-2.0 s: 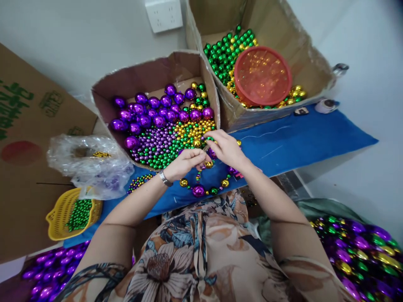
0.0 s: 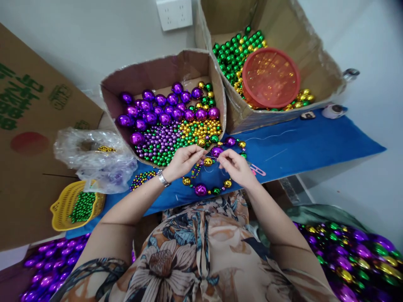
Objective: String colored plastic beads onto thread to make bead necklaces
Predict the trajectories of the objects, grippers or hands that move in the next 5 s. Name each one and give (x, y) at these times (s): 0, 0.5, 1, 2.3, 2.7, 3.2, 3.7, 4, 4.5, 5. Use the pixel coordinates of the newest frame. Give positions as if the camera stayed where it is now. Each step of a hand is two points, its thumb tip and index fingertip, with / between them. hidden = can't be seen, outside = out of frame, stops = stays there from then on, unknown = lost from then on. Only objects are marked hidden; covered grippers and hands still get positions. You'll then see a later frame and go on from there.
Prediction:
purple, green and gold bead necklace: (213, 165) (215, 163) (215, 164) (221, 165) (226, 170) (226, 167) (225, 168) (223, 168) (220, 168) (220, 169)
pink thread snips: (258, 170) (258, 170) (258, 170) (258, 170) (258, 170) (258, 170) (254, 164) (241, 161) (224, 159) (220, 162)
left hand: (205, 152)/(206, 156) (199, 146)/(194, 153) (198, 150)/(198, 156) (219, 171)/(223, 150) (220, 168)/(222, 162) (219, 164)/(218, 157) (219, 165)/(220, 153) (221, 167)/(222, 150) (217, 168)/(216, 146) (218, 169)/(219, 147)
right hand: (219, 158)/(219, 161) (236, 155)/(236, 163) (229, 169)/(229, 172) (244, 128)/(237, 138) (243, 129)/(244, 141) (256, 155)/(253, 156) (256, 167)/(256, 165) (245, 165)/(239, 159) (224, 166)/(221, 159) (223, 165)/(218, 163)

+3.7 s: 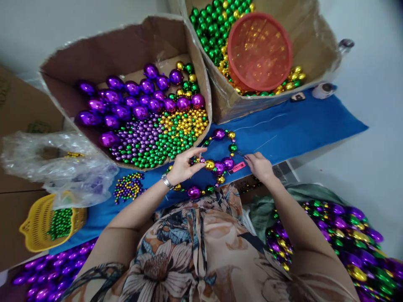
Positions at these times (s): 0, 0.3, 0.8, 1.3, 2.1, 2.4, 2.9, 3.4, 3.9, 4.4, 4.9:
pink thread snips: (244, 156) (230, 158) (211, 158) (208, 160) (245, 154) stops
pink lighter: (239, 167) (239, 167) (239, 167) (239, 167) (239, 167) (238, 169) (235, 160) (207, 156) (206, 154) (207, 157) (247, 163)
left hand: (207, 164)/(207, 150) (208, 166)/(208, 147) (204, 167)/(201, 143) (206, 169)/(205, 145) (205, 166)/(199, 140) (204, 164)/(197, 138) (205, 167)/(201, 140) (205, 169)/(204, 142) (205, 168)/(204, 141) (206, 169)/(206, 142) (205, 151)/(193, 124)
right hand: (247, 158)/(246, 156) (235, 160)/(229, 154) (212, 164)/(209, 155) (211, 163)/(206, 160) (247, 155)/(248, 148) (237, 171)/(235, 165) (233, 165)/(231, 160) (206, 159)/(212, 157) (204, 156)/(212, 156) (203, 160)/(211, 155) (244, 160)/(250, 158)

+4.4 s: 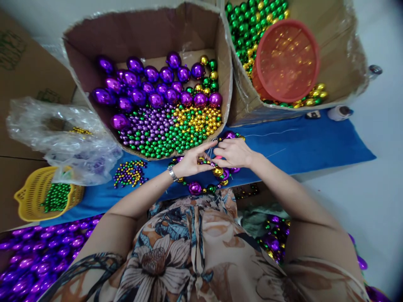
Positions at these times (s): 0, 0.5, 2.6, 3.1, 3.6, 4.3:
purple, green and gold bead necklace: (215, 170) (221, 163) hidden outside (365, 290) hidden
pink lighter: (219, 158) (252, 169) (256, 173) stops
needle with white thread: (274, 133) (274, 133) (238, 151) (258, 156) (241, 154) (236, 161)
left hand: (215, 169)/(219, 142) (218, 151)/(211, 121) (239, 127)/(233, 125) (240, 166)/(245, 157) (217, 166)/(216, 161) (210, 160)/(212, 160)
right hand: (212, 159)/(219, 156) (249, 167)/(255, 165) unknown

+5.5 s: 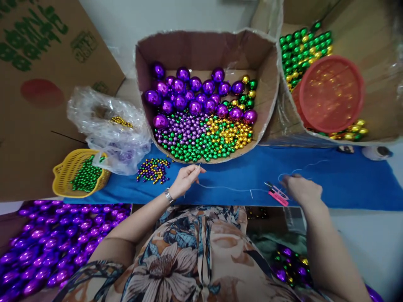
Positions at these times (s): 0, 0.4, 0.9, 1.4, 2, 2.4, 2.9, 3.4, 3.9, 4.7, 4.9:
needle with white thread: (236, 190) (237, 195) (236, 197) (218, 191) (232, 194) (239, 194) (230, 197) (219, 189) (208, 185) (205, 188) (205, 188)
left hand: (202, 168)/(205, 173) (206, 173)/(209, 180) (204, 175)/(209, 182) (222, 194)/(221, 199) (202, 181)/(201, 184) (202, 181)/(200, 182) (192, 182)/(192, 175) (209, 193)/(207, 191) (192, 191)/(194, 189) (195, 197)/(197, 194) (195, 197)/(198, 194)
right hand: (279, 177)/(281, 181) (229, 124)/(230, 123) (227, 129)/(228, 130) (219, 203)/(208, 186) (284, 173)/(283, 168) (301, 186)/(300, 181) (301, 186)/(299, 186) (211, 186)/(209, 186) (212, 186)/(210, 187) (208, 182)/(209, 181) (208, 182)/(208, 181)

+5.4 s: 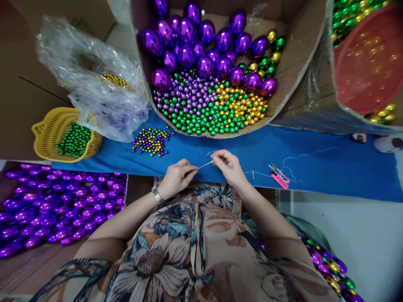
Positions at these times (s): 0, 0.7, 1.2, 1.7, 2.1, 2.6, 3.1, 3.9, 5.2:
needle with white thread: (208, 164) (207, 161) (209, 160) (194, 158) (197, 152) stops
handful of small green beads: hidden hidden hidden hidden hidden hidden hidden (157, 141) (159, 150)
left hand: (196, 171)/(200, 169) (196, 170)/(197, 170) (195, 170)/(196, 172) (161, 161)/(165, 160) (73, 125)/(68, 119) (96, 130)/(83, 122) unknown
right hand: (214, 157)/(212, 158) (216, 161)/(214, 156) (228, 161)/(220, 151) (189, 165)/(188, 164) (185, 163)/(184, 162) (185, 163)/(184, 162) (186, 163)/(185, 161) (186, 162)/(185, 161) (185, 158)/(181, 151)

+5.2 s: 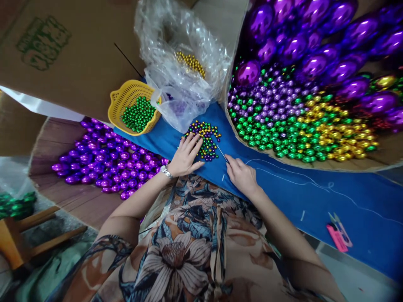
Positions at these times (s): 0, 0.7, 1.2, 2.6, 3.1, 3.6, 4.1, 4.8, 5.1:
needle with white thread: (242, 163) (243, 178) (241, 179) (244, 178) (241, 178) (243, 178) (243, 178) (247, 176) (247, 176)
left hand: (205, 163)/(204, 140) (195, 162)/(197, 158) (196, 166)/(200, 161) (198, 167)/(204, 162) (190, 169)/(193, 164) (193, 170)/(196, 164) (194, 171)/(198, 166) (206, 166)/(210, 160) (206, 166)/(211, 160)
right hand: (228, 165)/(226, 155) (217, 180)/(210, 170) (215, 180)/(207, 170) (217, 179)/(209, 169) (214, 181)/(206, 173) (215, 182)/(206, 173) (213, 180)/(204, 172) (225, 179)/(218, 169) (225, 178)/(218, 169)

